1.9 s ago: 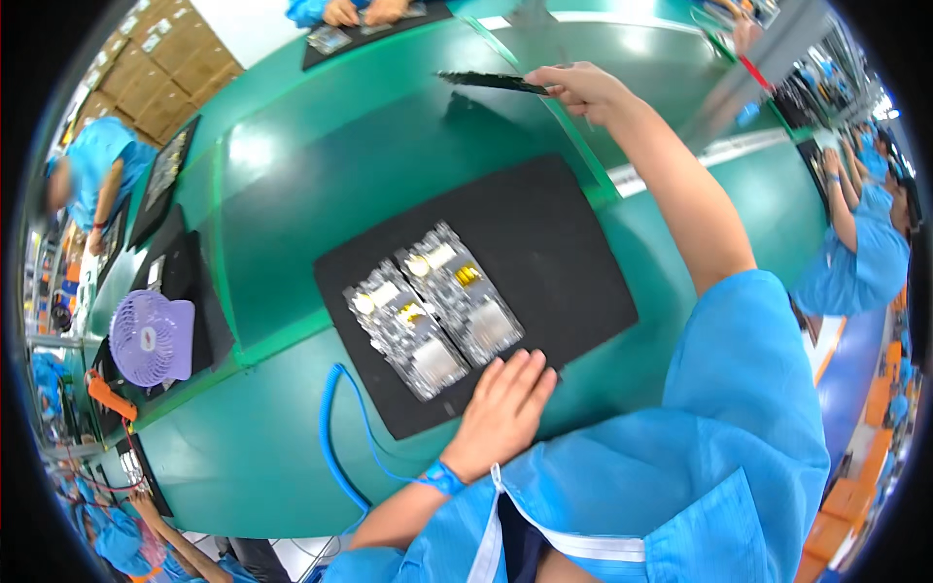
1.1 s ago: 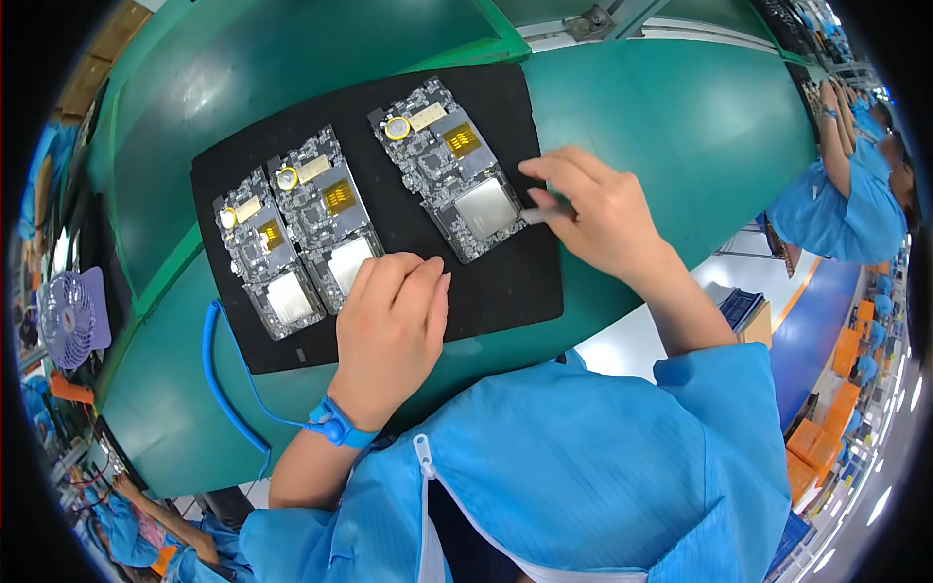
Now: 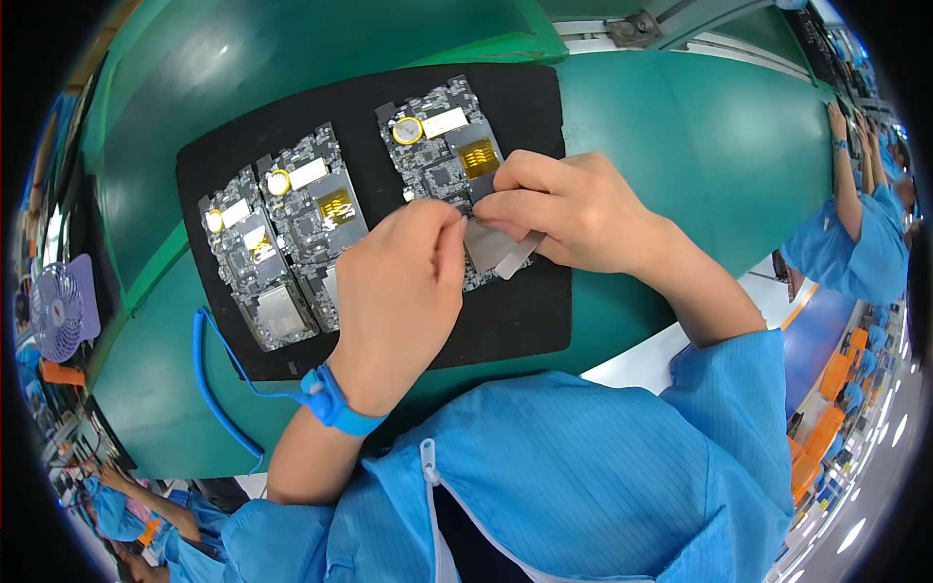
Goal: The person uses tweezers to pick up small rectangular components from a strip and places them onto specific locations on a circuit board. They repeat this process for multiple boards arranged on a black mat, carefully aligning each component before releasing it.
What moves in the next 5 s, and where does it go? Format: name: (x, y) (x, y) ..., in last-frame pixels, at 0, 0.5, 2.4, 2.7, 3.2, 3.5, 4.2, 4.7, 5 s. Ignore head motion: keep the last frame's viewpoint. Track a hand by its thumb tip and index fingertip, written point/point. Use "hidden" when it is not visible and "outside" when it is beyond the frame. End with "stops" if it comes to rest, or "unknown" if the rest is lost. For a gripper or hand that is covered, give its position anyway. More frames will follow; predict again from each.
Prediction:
circuit board with silver shield and coin cell: (449, 172) (451, 186) (507, 291) (505, 291) (503, 293) stops
metal tweezers: (525, 249) (506, 241) (589, 254) (585, 251) (565, 247) (535, 248) stops
left hand: (454, 235)/(448, 219) (475, 281)/(421, 244) (501, 264)/(496, 257) (501, 256)/(492, 254) (498, 258)/(495, 254) (498, 256)/(498, 255) (498, 267)/(502, 258) (490, 269)/(497, 257) (489, 272)/(499, 257)
right hand: (514, 219)/(495, 207) (475, 207)/(467, 184) (582, 262)/(593, 244) (578, 260)/(593, 247) (567, 259)/(578, 244) (558, 273)/(558, 255) (553, 273)/(551, 255) (554, 272)/(546, 248) (553, 272)/(560, 264)

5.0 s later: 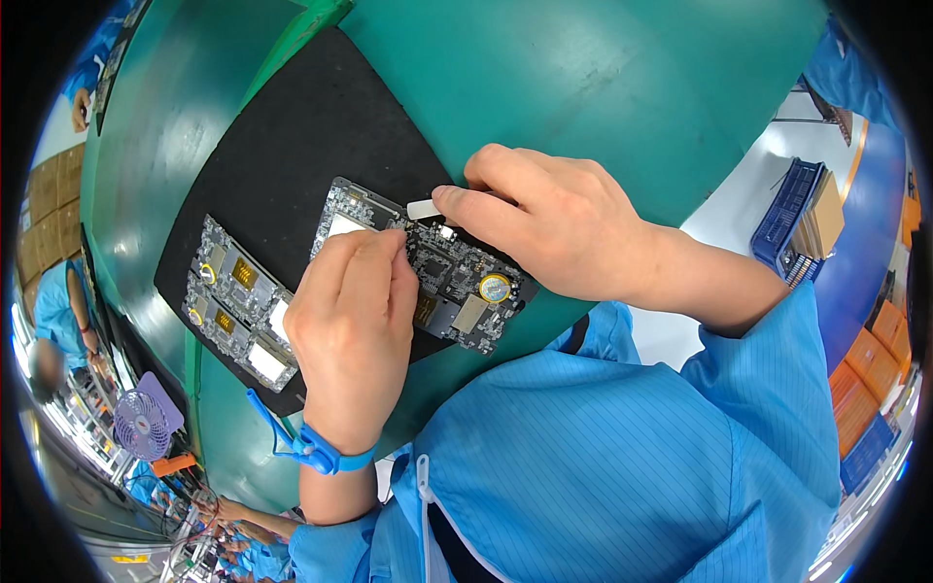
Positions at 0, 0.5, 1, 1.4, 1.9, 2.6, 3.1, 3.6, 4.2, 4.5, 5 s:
circuit board with silver shield and coin cell: (430, 268) (429, 269) (429, 269) (430, 268) (433, 267) (438, 270) (428, 267) (427, 270) (426, 273) (409, 256) (409, 256)
metal tweezers: (432, 207) (430, 208) (430, 207) (427, 214) (430, 215) (440, 220) (459, 182) (435, 175) (433, 171) (438, 173) (449, 170)
left hand: (398, 256)/(395, 238) (399, 260)/(396, 240) (392, 253)/(396, 237) (405, 265)/(398, 239) (406, 261)/(402, 237) (417, 267)/(416, 217) (410, 278)/(411, 227) (390, 250)/(389, 239) (385, 250)/(385, 238) (371, 248)/(360, 246) (336, 250)/(348, 249)
right hand: (480, 220)/(477, 209) (479, 221)/(469, 206) (480, 220)/(466, 205) (479, 224)/(449, 205) (482, 231)/(453, 208) (491, 240)/(495, 231) (493, 192)/(475, 176) (483, 187)/(482, 175) (481, 188)/(485, 177) (474, 188)/(479, 171) (477, 187)/(477, 161)

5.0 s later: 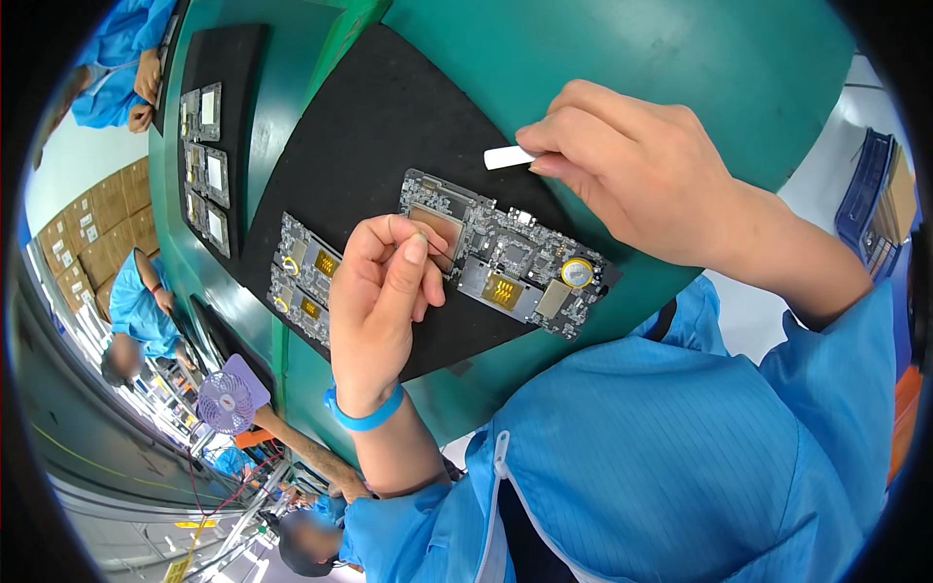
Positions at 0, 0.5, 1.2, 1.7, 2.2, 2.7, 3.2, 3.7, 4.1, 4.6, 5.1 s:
metal tweezers: (519, 154) (514, 294) (548, 317) (564, 333) (567, 341) (563, 332) (569, 250) (578, 143) (536, 156) (533, 170) (520, 170)
left hand: (413, 239)/(426, 237) (470, 278)/(467, 268) (507, 302)/(501, 275) (521, 300)/(507, 283) (520, 296)/(507, 287) (517, 296)/(506, 291) (492, 270)/(492, 264) (488, 231)/(477, 225) (488, 223)/(475, 222) (475, 222)/(472, 220) (472, 225)/(466, 222)
right hand: (550, 170)/(547, 145) (538, 269)/(536, 251) (557, 277)/(538, 258) (558, 284)/(535, 274) (554, 284)/(542, 281) (555, 281)/(537, 272) (553, 252)/(539, 242) (552, 166)/(544, 127) (549, 160)/(555, 135) (547, 180)/(552, 157) (538, 181)/(549, 158)

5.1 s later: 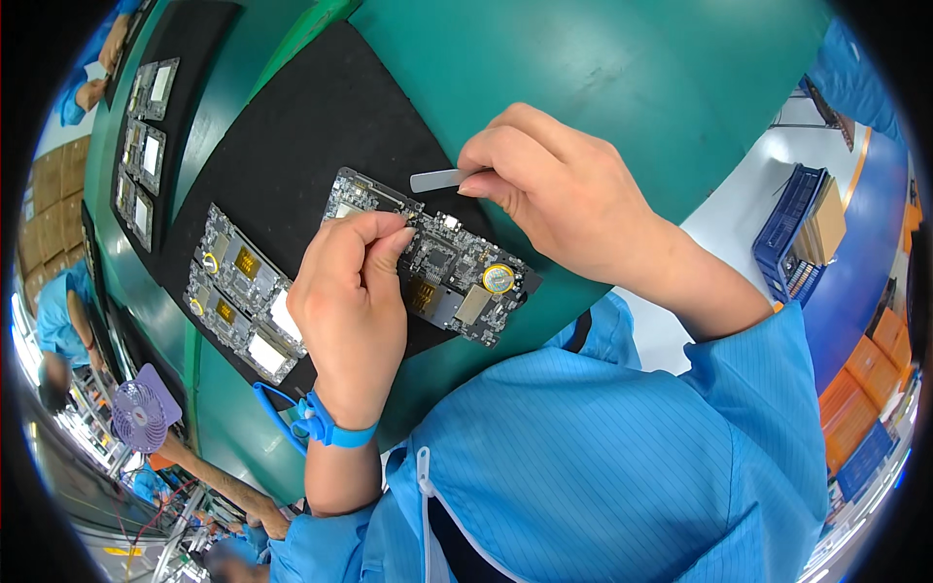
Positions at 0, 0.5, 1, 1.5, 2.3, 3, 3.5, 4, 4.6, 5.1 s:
metal tweezers: (449, 178) (442, 182) (441, 182) (440, 183) (426, 207) (437, 211) (446, 214) (501, 200) (558, 240) (561, 229)
left hand: (395, 231)/(389, 228) (398, 229)/(392, 225) (396, 230)/(390, 227) (397, 232)/(393, 226) (397, 227)/(394, 225) (407, 243)/(412, 207) (421, 257)/(424, 207) (409, 259)/(414, 204) (406, 228)/(400, 207) (409, 227)/(411, 218)
right hand: (465, 190)/(478, 168) (483, 194)/(467, 174) (482, 193)/(468, 175) (482, 195)/(468, 178) (477, 214)/(447, 198) (480, 222)/(480, 207) (504, 236)/(487, 218) (511, 217)/(488, 174) (526, 267)/(521, 226) (528, 261)/(519, 229)

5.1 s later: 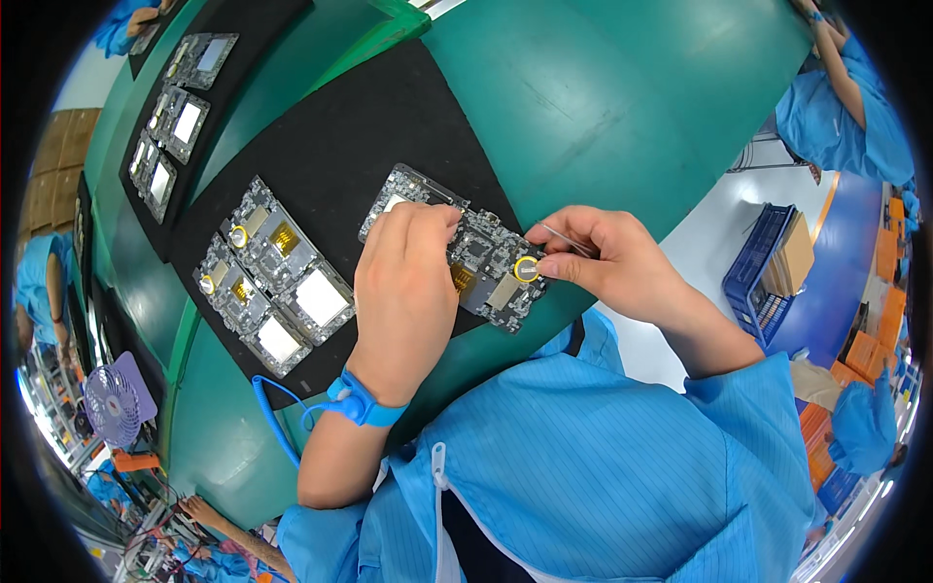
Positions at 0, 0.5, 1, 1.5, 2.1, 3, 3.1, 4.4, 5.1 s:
circuit board with silver shield and coin cell: (462, 251) (425, 152) outside hidden hidden outside outside outside outside
metal tweezers: (569, 240) (606, 136) (567, 100) (533, 73) (507, 59) (570, 142) (569, 102) hidden hidden
black foam mat: (364, 219) (364, 219) (364, 219) (353, 224) (307, 219) (307, 219) (307, 219) (626, 60) hidden
circuit board with silver shield and coin cell: (287, 259) (287, 259) (287, 259) (303, 251) (256, 254) (256, 254) (256, 254) hidden hidden
black foam mat: (189, 117) (189, 117) (189, 117) (189, 117) (189, 117) (189, 117) (189, 117) (194, 101) (159, 187)
circuit board with silver shield and coin cell: (152, 176) (152, 176) (152, 176) (152, 176) (152, 176) (152, 176) (152, 176) (160, 159) (138, 256)
circuit board with silver shield and coin cell: (176, 121) (176, 121) (176, 121) (176, 121) (176, 121) (176, 121) (176, 121) (191, 98) (154, 191)
circuit board with silver shield and coin cell: (201, 60) (201, 60) (201, 60) (201, 60) (201, 60) (201, 60) (201, 60) (210, 45) (151, 134)
left hand: (445, 226)/(448, 217) (330, 312)/(301, 299) (268, 377)/(253, 373) (258, 338)/(241, 323) (315, 397)/(261, 378) (347, 374)/(296, 352) (256, 369)/(223, 364) (232, 145)/(233, 141) (229, 269)/(218, 253)
right hand: (540, 266)/(532, 240) (568, 159)/(547, 148) outside (502, 94)/(516, 85) (441, 3)/(438, 24) (544, 87)/(530, 130) (552, 31)/(532, 78) outside outside

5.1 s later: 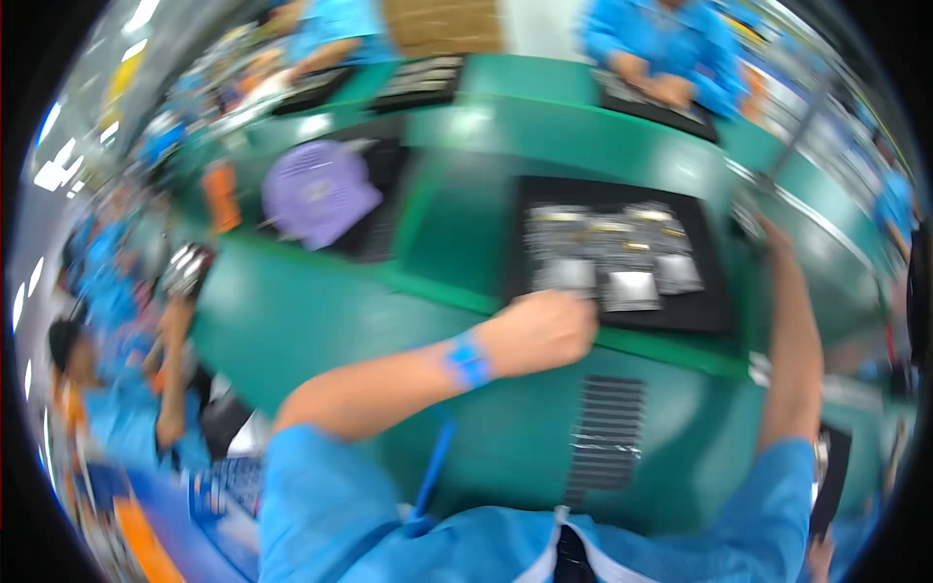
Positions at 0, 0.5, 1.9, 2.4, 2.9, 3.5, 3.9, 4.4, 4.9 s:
metal tweezers: hidden hidden (719, 476) (666, 489) stops
black foam mat: (620, 259) (597, 361) (588, 403) stops
circuit board with silver shield and coin cell: (561, 252) (517, 364) stops
circuit board with silver shield and coin cell: (622, 262) (581, 382) stops
circuit board with silver shield and coin cell: (666, 249) (637, 361) (630, 376) stops
left hand: (560, 340)/(571, 325) (496, 451)/(512, 441) (561, 517)/(590, 501) (577, 527)/(609, 496) (575, 528)/(608, 497) unknown
right hand: (753, 214)/(764, 220) (734, 209)/(758, 222) (749, 451)/(711, 448) (660, 479)/(666, 484) (658, 486)/(669, 484) (673, 486)/(670, 487) (672, 485)/(670, 486) (672, 485)/(669, 484) (678, 483)/(681, 477)

